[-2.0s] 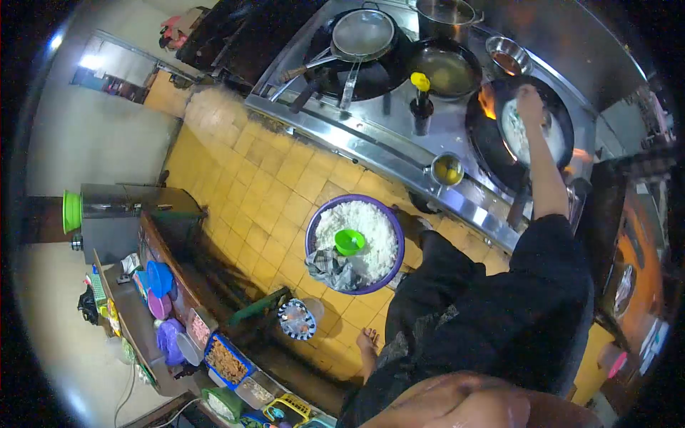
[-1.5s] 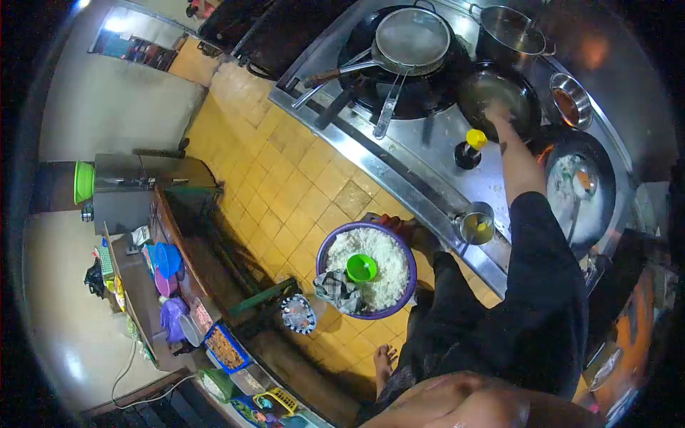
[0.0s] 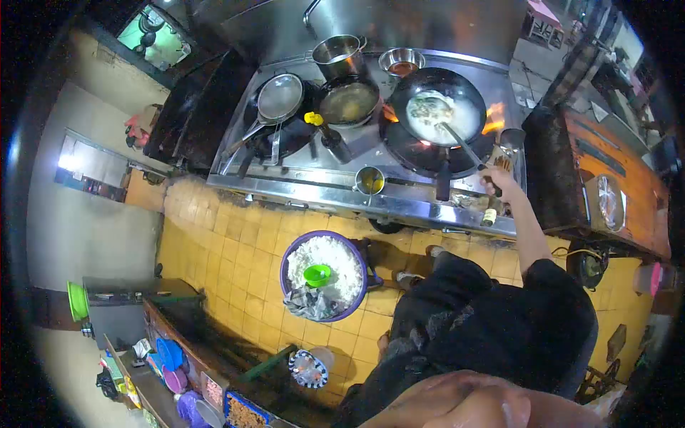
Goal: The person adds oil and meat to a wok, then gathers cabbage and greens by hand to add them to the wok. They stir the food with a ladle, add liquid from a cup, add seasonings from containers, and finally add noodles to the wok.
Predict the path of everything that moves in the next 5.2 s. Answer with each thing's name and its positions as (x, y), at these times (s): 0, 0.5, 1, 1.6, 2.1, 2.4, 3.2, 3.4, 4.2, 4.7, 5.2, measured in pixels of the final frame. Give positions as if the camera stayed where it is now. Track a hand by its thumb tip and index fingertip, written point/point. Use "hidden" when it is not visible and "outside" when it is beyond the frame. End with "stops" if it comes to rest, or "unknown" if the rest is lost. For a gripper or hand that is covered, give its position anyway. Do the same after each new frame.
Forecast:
long metal ladle with dark handle: (460, 141) (464, 133) (459, 152) (476, 133) (466, 135) (471, 140) (467, 131) (461, 137) (472, 126) (462, 139) (467, 146)
left hand: (382, 323)/(386, 324) (394, 290)/(393, 293) (404, 266)/(405, 271) (501, 246)/(506, 243) (518, 280)/(527, 276) (535, 274)/(542, 273) (428, 232)/(430, 241) (424, 235)/(427, 242) (427, 234)/(429, 244) (427, 237)/(427, 245) (431, 235)/(428, 237)
right hand: (480, 173)/(478, 173) (488, 176)/(486, 166) (483, 186)/(489, 178) (514, 159)/(514, 152) (505, 176)/(505, 169) (499, 184)/(500, 178) (485, 175)/(490, 165) (488, 167)/(489, 170) (498, 154)/(499, 143) (494, 179)/(490, 172) (492, 179)/(490, 176)

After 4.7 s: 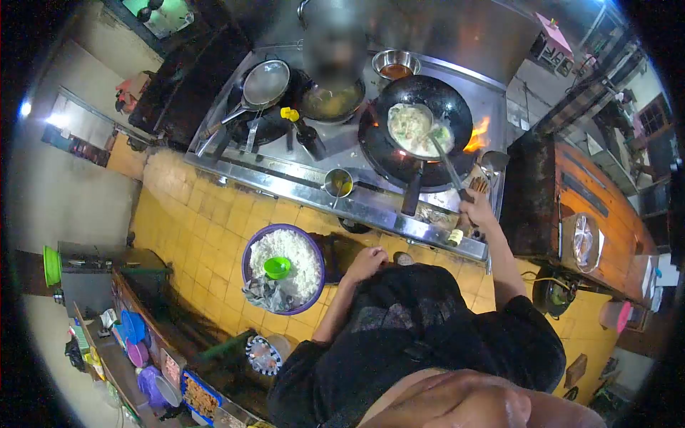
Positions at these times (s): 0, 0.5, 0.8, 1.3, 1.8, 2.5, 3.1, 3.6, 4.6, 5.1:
long metal ladle with dark handle: (442, 153) (446, 161) (467, 142) (465, 144) (459, 140) (457, 151) (454, 155) (455, 142) (456, 139) (465, 128)
left hand: (384, 251)/(384, 258) (389, 250)/(386, 251) (387, 250)/(385, 250) (392, 248)/(389, 249) (395, 246)/(394, 251) (389, 252)/(387, 252) (379, 251)/(377, 250) (403, 232)/(399, 231) (400, 240)/(398, 241) (393, 241)/(389, 237)
right hand: (465, 203)/(462, 194) (463, 202)/(462, 198) (475, 198)/(481, 179) (474, 194)/(481, 178) (474, 199)/(476, 182) (457, 207)/(464, 192) (452, 208)/(460, 198) (471, 198)/(472, 186) (466, 207)/(471, 191) (465, 206)/(478, 187)

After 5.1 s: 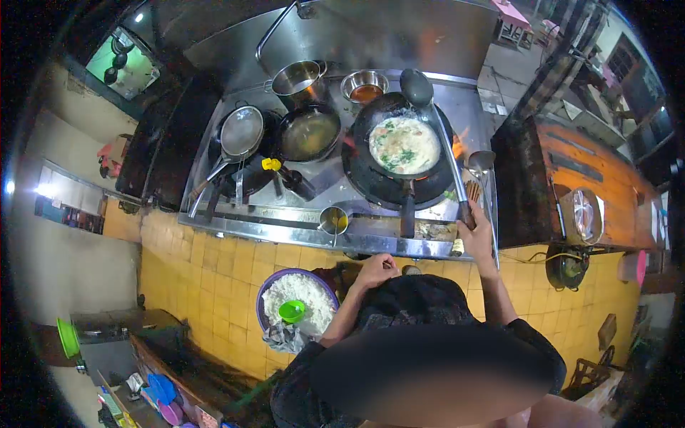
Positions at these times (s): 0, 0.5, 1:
long metal ladle with dark handle: (445, 143) (453, 150) (451, 159)
right hand: (461, 220)/(470, 199) (462, 234)/(470, 215) (461, 235)/(469, 218)

